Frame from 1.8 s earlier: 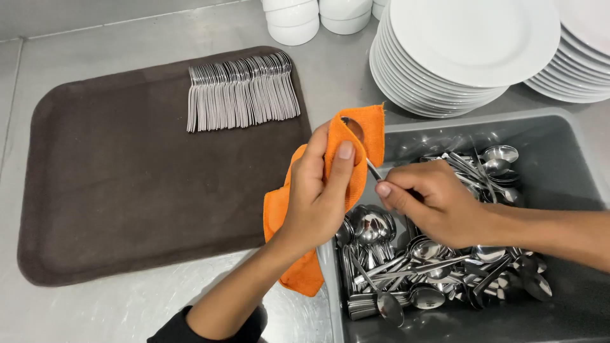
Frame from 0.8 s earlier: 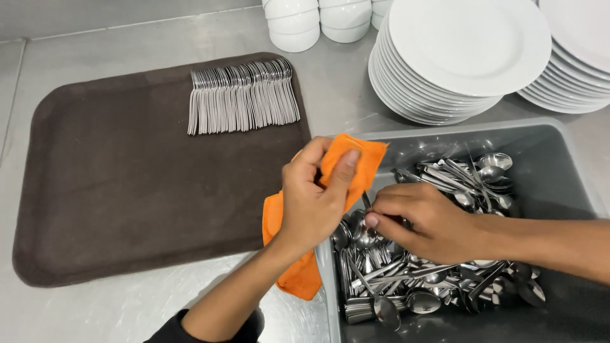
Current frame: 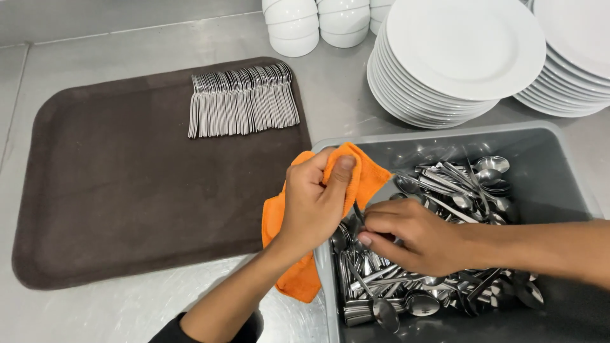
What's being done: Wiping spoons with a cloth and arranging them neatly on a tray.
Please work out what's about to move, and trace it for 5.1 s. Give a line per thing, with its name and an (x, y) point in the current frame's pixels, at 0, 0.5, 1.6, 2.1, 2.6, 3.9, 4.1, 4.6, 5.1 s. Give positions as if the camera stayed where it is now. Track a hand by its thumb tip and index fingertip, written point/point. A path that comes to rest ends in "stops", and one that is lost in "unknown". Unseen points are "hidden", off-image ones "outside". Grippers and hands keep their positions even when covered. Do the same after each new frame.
orange cloth: (331, 173) (330, 174) (303, 175) (303, 180) (301, 182) stops
metal spoon: (357, 210) (359, 206) (360, 216) (376, 212) (376, 194) (400, 151) (419, 133) (438, 124) (463, 101)
left hand: (345, 154)/(347, 186) (349, 157)/(352, 169) (376, 171)/(373, 183) (391, 187)/(392, 193) (385, 175)/(369, 208) (383, 177)/(365, 204) (385, 181)/(353, 205) (381, 171)/(363, 197) (373, 167)/(374, 190)
right hand: (362, 235)/(377, 249) (360, 228)/(373, 239) (352, 252)/(371, 259) (358, 225)/(365, 239) (355, 227)/(357, 241) (393, 153)/(393, 171) (416, 138)/(406, 148) (433, 132)/(423, 140) (458, 112)/(445, 130)

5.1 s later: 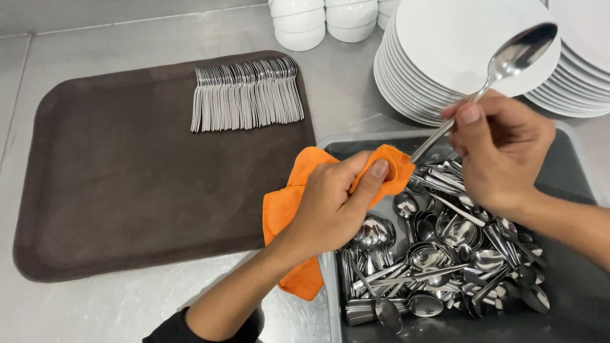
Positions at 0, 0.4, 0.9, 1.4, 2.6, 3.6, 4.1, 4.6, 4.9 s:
orange cloth: (303, 178) (304, 177) (306, 177) (301, 178) (311, 196) stops
metal spoon: (477, 97) (424, 140) (427, 145) (501, 74) (182, 94) (189, 101) (189, 103) (193, 100) (193, 100)
left hand: (381, 164)/(381, 188) (388, 172)/(391, 180) (390, 173)/(378, 193) (392, 173)/(361, 200) (382, 221)/(378, 233) (375, 217)/(377, 231) (372, 217)/(376, 229) (373, 216)/(374, 231) (408, 204)/(393, 209)
right hand: (471, 109)/(455, 128) (417, 150)/(408, 158) (414, 158)/(409, 166) (495, 80)/(473, 88) (185, 86)/(196, 96) (188, 61)/(167, 54) (193, 100)/(193, 105) (185, 63)/(165, 67) (228, 38)/(219, 34)

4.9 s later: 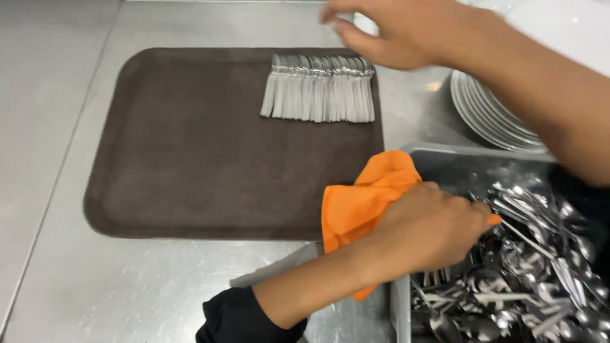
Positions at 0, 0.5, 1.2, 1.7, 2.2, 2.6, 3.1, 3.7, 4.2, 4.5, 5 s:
orange cloth: (374, 198) (380, 191) (401, 187) (396, 188) (384, 189) (370, 197) (378, 199) (377, 196) (383, 193) stops
metal spoon: hidden hidden (517, 205) (486, 211) (481, 214) (463, 205) (459, 215) (459, 214) (457, 216) stops
left hand: (492, 222)/(466, 224) (485, 183)/(451, 199) (477, 162)/(455, 202) (461, 155)/(449, 201) (497, 187)/(474, 163) (460, 157)/(445, 171) (491, 159)/(470, 185) (468, 160)/(451, 183) (474, 165)/(450, 199) (477, 171)/(462, 189) (470, 165)/(461, 179)
right hand: (342, 28)/(327, 23) (509, 220)/(520, 223) (503, 212)/(521, 212) (477, 200)/(493, 220) (474, 197)/(487, 221) (452, 220)/(468, 240) (448, 230)/(454, 260) (448, 222)/(462, 248) (444, 225)/(467, 252) (444, 232)/(466, 259) (447, 242)/(462, 271)

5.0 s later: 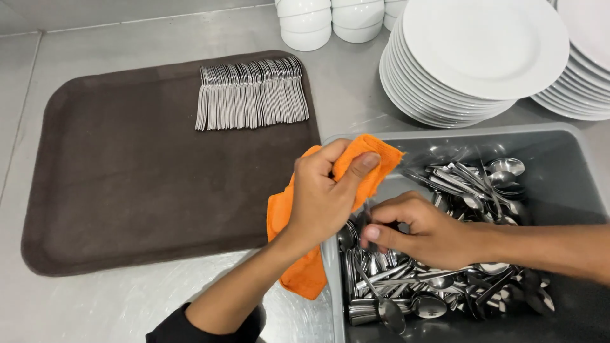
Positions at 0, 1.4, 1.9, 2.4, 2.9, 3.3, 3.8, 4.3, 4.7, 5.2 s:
metal spoon: (367, 210) (368, 209) (364, 214) (366, 206) (363, 207) (362, 205) (362, 202) (372, 202) (376, 186) (403, 140)
left hand: (372, 154)/(369, 168) (377, 155)/(380, 140) (368, 153)/(368, 147) (366, 144)/(363, 183) (361, 144)/(355, 191) (361, 139)/(363, 185) (346, 137)/(361, 164) (382, 160)/(375, 188) (387, 160)/(368, 193) (396, 165)/(382, 203)
right hand: (361, 232)/(383, 257) (361, 222)/(380, 245) (360, 238)/(377, 256) (360, 224)/(375, 248) (361, 227)/(383, 246) (361, 225)/(382, 239) (365, 221)/(387, 238) (366, 218)/(380, 238) (369, 213)/(375, 236) (377, 195)/(378, 217)

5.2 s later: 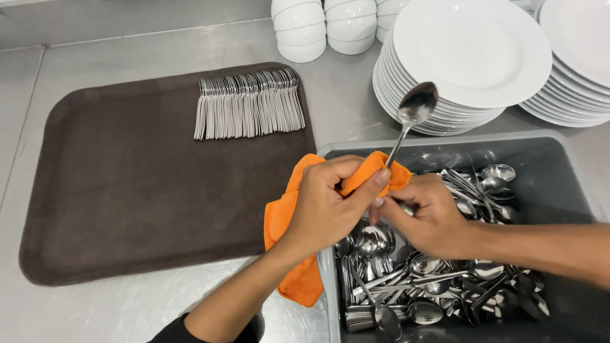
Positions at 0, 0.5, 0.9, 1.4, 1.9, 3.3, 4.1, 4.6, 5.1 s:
orange cloth: (297, 193) (293, 194) (296, 194) (298, 194) (294, 194) (309, 204) stops
metal spoon: (396, 148) (369, 172) (399, 143) (393, 148) (411, 135) (193, 105) (199, 111) stops
left hand: (390, 172)/(377, 209) (374, 159)/(356, 192) (391, 168)/(375, 201) (385, 168)/(363, 199) (389, 171)/(348, 196) (387, 218)/(380, 228) (382, 228)/(376, 224) (379, 226)/(374, 229) (379, 223)/(373, 226)
right hand: (373, 201)/(374, 223) (361, 219)/(363, 241) (375, 198)/(384, 226) (388, 151)/(388, 163) (405, 141)/(402, 141) (190, 102)/(199, 109) (184, 79)/(185, 77) (198, 110)/(196, 111) (198, 103)/(183, 99)

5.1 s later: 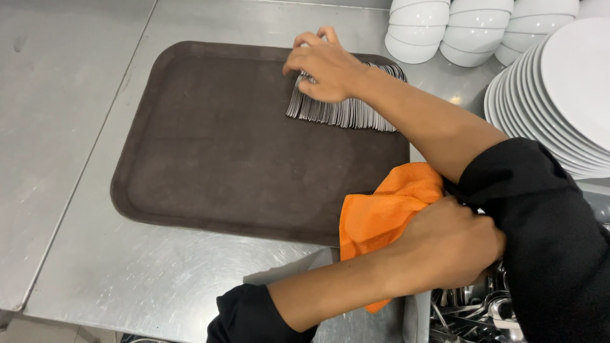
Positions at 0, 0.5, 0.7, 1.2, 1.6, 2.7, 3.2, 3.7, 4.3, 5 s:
orange cloth: (393, 210) (390, 210) (403, 210) (432, 211) (441, 215) (446, 216) (443, 219) (443, 223) (445, 223) (447, 220)
metal spoon: hidden hidden hidden hidden (586, 216) (498, 274) (505, 277) (498, 274) (486, 273) (528, 231)
left hand: (478, 253)/(468, 254) (523, 229)/(500, 228) (541, 213)/(507, 219) (531, 209)/(492, 230) (489, 169)/(464, 209) (551, 240)/(545, 235) (552, 241)/(547, 240) (548, 219)/(530, 236) (550, 224)/(495, 247) (563, 230)/(511, 255)

